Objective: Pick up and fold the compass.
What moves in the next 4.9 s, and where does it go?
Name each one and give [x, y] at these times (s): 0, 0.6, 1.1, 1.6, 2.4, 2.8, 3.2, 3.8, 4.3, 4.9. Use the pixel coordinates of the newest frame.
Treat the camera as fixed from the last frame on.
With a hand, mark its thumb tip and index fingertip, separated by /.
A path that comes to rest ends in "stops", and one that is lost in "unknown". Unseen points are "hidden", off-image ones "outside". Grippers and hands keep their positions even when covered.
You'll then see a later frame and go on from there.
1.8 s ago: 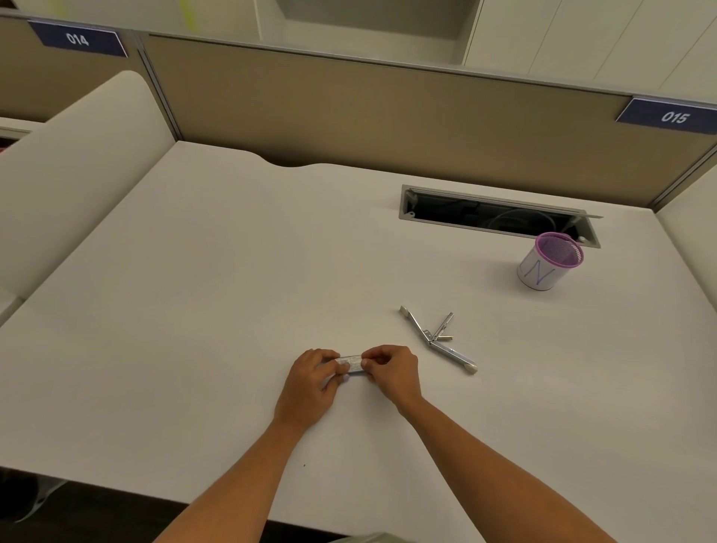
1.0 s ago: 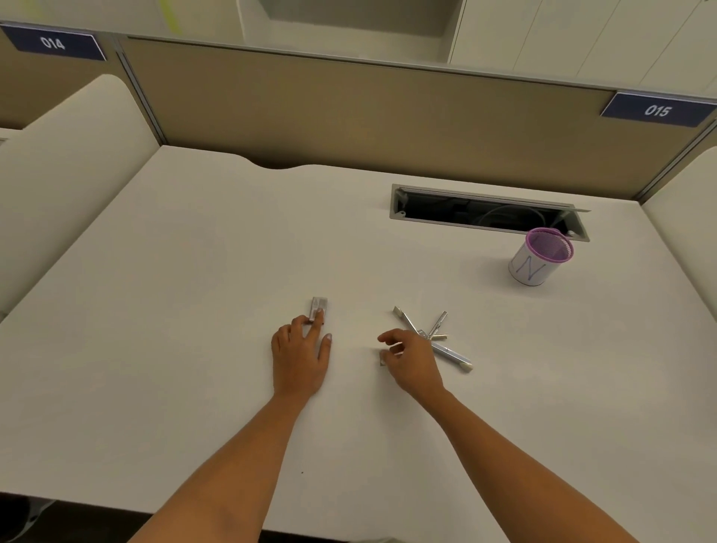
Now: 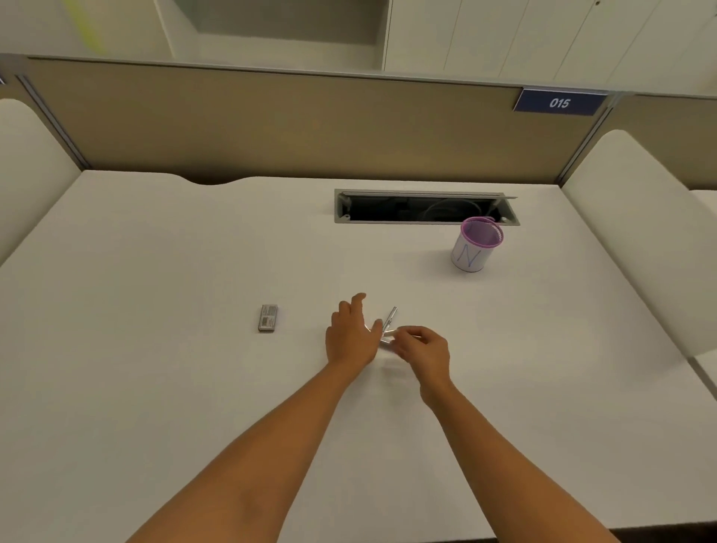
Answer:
silver hinged metal stapler: [383, 335] [378, 347] [354, 352] [370, 360] [388, 345] [393, 344] [386, 354] [384, 360] [383, 365] [381, 356]
small strip of staples: [392, 334] [438, 341] [410, 354] hidden hidden hidden hidden hidden hidden hidden
left hand: [379, 320]/[364, 296] [368, 343]/[369, 327] [353, 351]/[358, 345] [382, 323]/[383, 358] [389, 314]/[381, 353] [384, 327]/[384, 356] [381, 330]/[397, 346] [378, 329]/[407, 331] [391, 339]/[405, 335] [383, 335]/[396, 329]
right hand: [397, 334]/[396, 332] [438, 341]/[435, 335] [415, 356]/[405, 348] [402, 328]/[396, 328] [401, 313]/[387, 329] [394, 317]/[390, 331] [408, 314]/[403, 330] [413, 308]/[408, 323] [413, 307]/[408, 317] [421, 316]/[428, 308]

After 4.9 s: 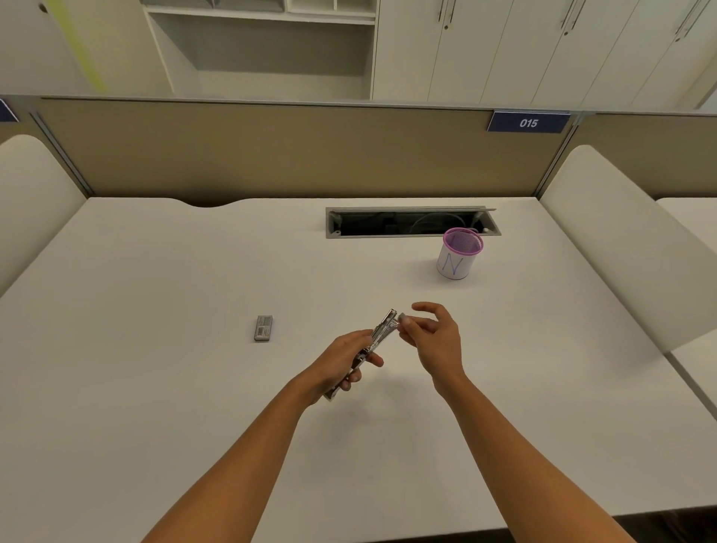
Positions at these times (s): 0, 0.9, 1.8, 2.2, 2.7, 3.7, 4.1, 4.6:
silver hinged metal stapler: [365, 352] [363, 353] [365, 355] [363, 352] [367, 355] [380, 347] stops
left hand: [369, 335]/[382, 330] [367, 332]/[382, 343] [367, 335]/[384, 349] [364, 331]/[381, 339] [366, 338]/[381, 347] [383, 331]/[367, 367] stops
right hand: [404, 317]/[410, 309] [381, 326]/[372, 326] [380, 329]/[374, 331] [394, 322]/[382, 313] [414, 336]/[392, 321] [393, 329]/[382, 325] stops

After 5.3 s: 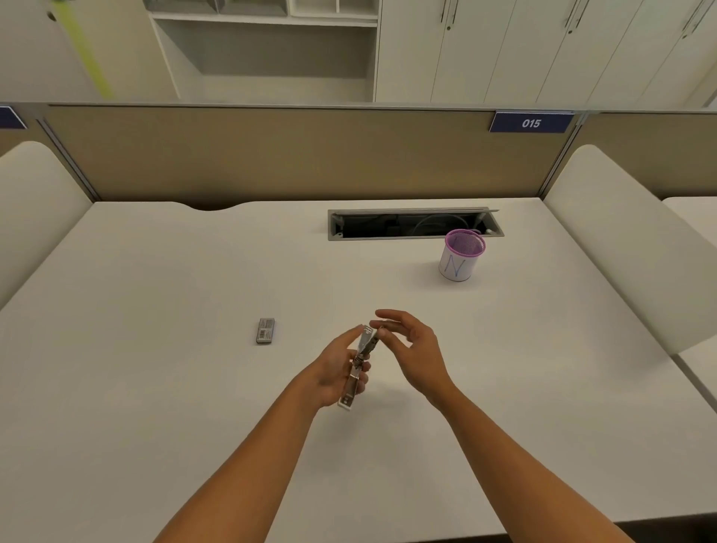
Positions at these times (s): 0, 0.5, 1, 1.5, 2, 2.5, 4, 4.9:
silver hinged metal stapler: [358, 362] [354, 353] [378, 332] [386, 344] [386, 339] [382, 340] [381, 337] [395, 325]
left hand: [366, 329]/[372, 360] [356, 344]/[363, 340] [377, 329]/[387, 337] [374, 329]/[377, 344] [371, 321]/[377, 335] [367, 326]/[368, 339] [351, 364]/[340, 333] [351, 365]/[342, 334]
right hand: [378, 328]/[375, 314] [348, 384]/[358, 338] [382, 327]/[369, 328] [409, 314]/[381, 322] [406, 311]/[381, 311] [373, 343]/[380, 332] [369, 340]/[388, 329] [390, 331]/[398, 320]

